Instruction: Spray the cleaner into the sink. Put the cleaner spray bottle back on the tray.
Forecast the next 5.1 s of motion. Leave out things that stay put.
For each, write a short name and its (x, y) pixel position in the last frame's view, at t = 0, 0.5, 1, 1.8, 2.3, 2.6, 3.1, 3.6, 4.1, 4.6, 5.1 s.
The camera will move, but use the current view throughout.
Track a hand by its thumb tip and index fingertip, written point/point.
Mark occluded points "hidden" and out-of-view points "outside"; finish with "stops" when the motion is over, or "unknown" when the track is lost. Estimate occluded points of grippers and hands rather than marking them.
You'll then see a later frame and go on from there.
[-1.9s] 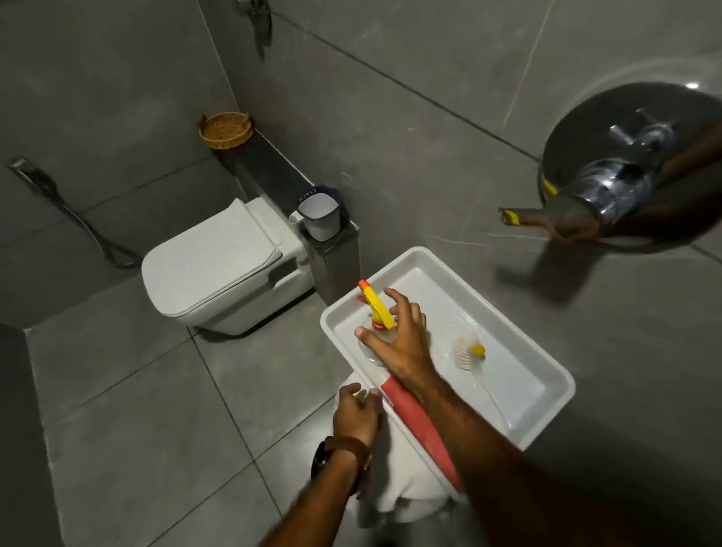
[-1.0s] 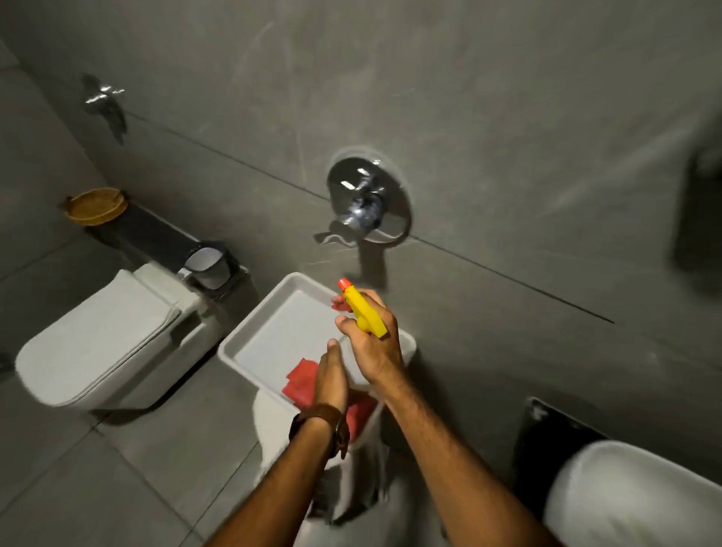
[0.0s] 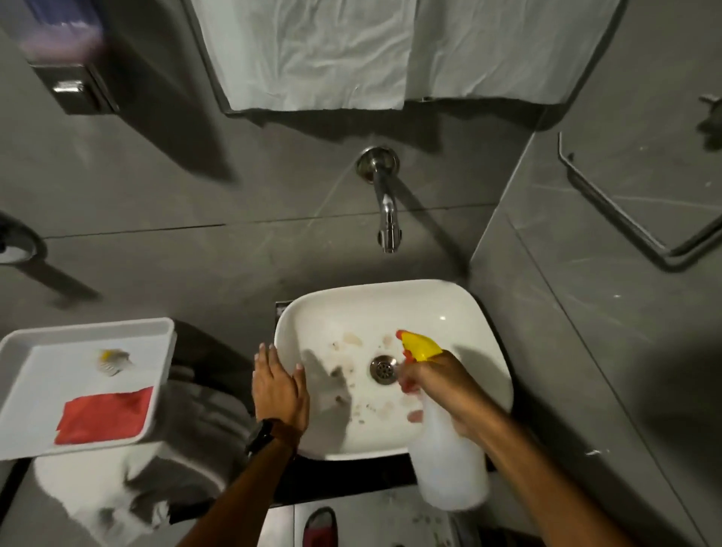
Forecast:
white spray bottle with yellow nozzle: (441, 429) (411, 430) (485, 402) (493, 501) (420, 502) (456, 497) (496, 445) (402, 418) (46, 402) outside outside
left hand: (297, 366)/(272, 351) (280, 369)/(274, 357) (279, 368)/(273, 356) (279, 370)/(275, 357) (280, 368)/(276, 357) (279, 368)/(275, 357) (279, 369)/(276, 357) (278, 370)/(272, 360) (108, 404)/(97, 398) (21, 452)/(1, 459) (39, 444)/(1, 456)
right hand: (399, 372)/(390, 335) (374, 359)/(387, 389) (452, 339)/(457, 353) (444, 413)/(443, 417) (381, 418)/(390, 429) (415, 410)/(424, 424) (457, 370)/(459, 364) (396, 351)/(391, 337) (158, 337)/(135, 312) outside outside

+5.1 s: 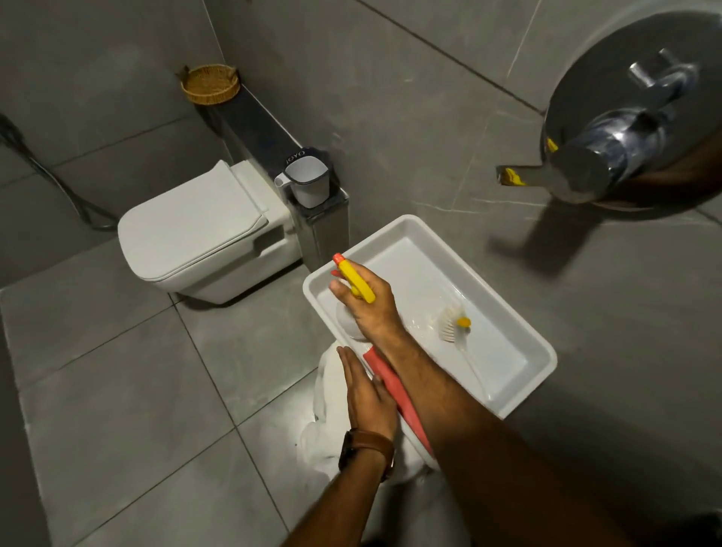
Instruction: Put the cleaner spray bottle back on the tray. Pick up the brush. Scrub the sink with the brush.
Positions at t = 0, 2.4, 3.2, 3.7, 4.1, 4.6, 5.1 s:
white spray bottle with yellow nozzle: (354, 305) (524, 508) stops
white and yellow scrub brush: (461, 344) outside outside outside outside outside outside
left hand: (374, 369)/(345, 343) outside outside outside outside outside outside
right hand: (333, 289)/(339, 265) outside outside outside outside outside outside

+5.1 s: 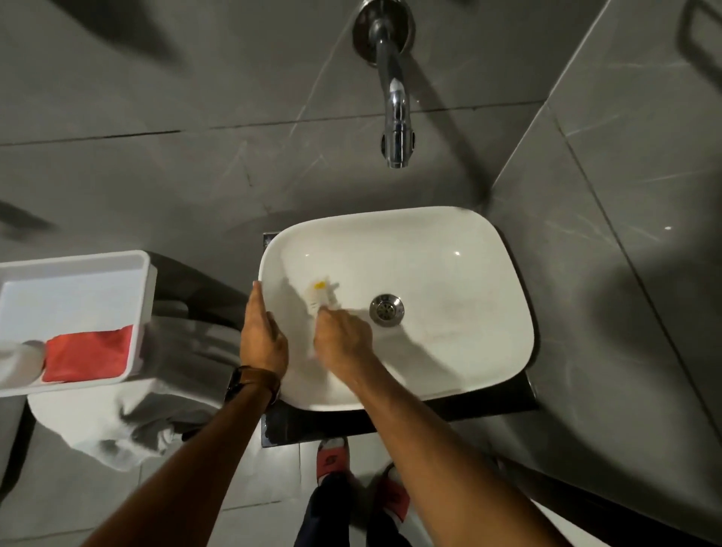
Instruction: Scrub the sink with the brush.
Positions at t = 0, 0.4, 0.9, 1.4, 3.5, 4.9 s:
white and yellow scrub brush: (323, 305) (332, 352) (369, 347) (322, 341) (315, 291) (424, 271)
left hand: (269, 315)/(255, 282) (268, 316)/(254, 283) (269, 315)/(256, 281) (271, 316)/(255, 282) (269, 316)/(256, 283) (384, 153)/(385, 142)
right hand: (328, 335)/(330, 324) (336, 372)/(333, 373) (374, 371)/(370, 370) (330, 363)/(328, 364) (329, 326)/(327, 319) (436, 281)/(425, 295)

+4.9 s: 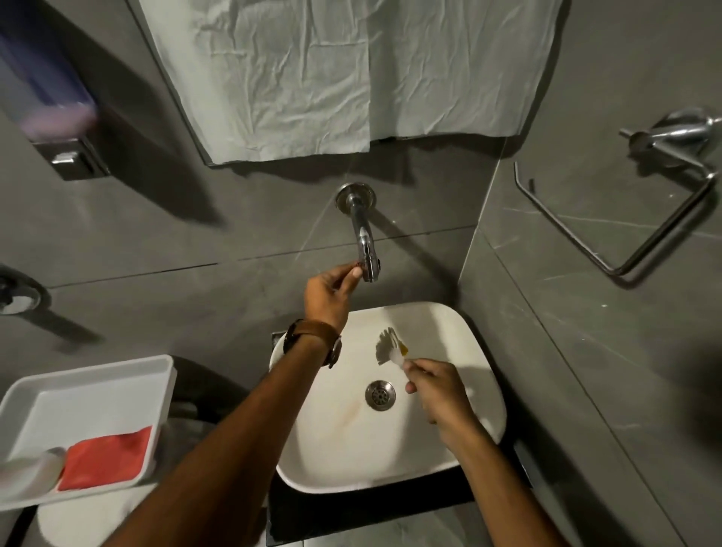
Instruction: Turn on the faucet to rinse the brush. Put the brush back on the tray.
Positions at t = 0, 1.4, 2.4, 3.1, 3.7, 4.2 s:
white and yellow scrub brush: (398, 355) (397, 345) (393, 342) (320, 368) (119, 409) (99, 405)
left hand: (359, 273)/(360, 265) (378, 271)/(372, 264) (393, 264)/(362, 263) (244, 345)/(251, 343) (41, 464)/(16, 474) (68, 480)/(25, 496)
right hand: (408, 363)/(401, 375) (404, 351)/(400, 354) (400, 345)/(397, 347) (334, 372)/(332, 387) (136, 410)/(127, 405) (130, 407)/(106, 398)

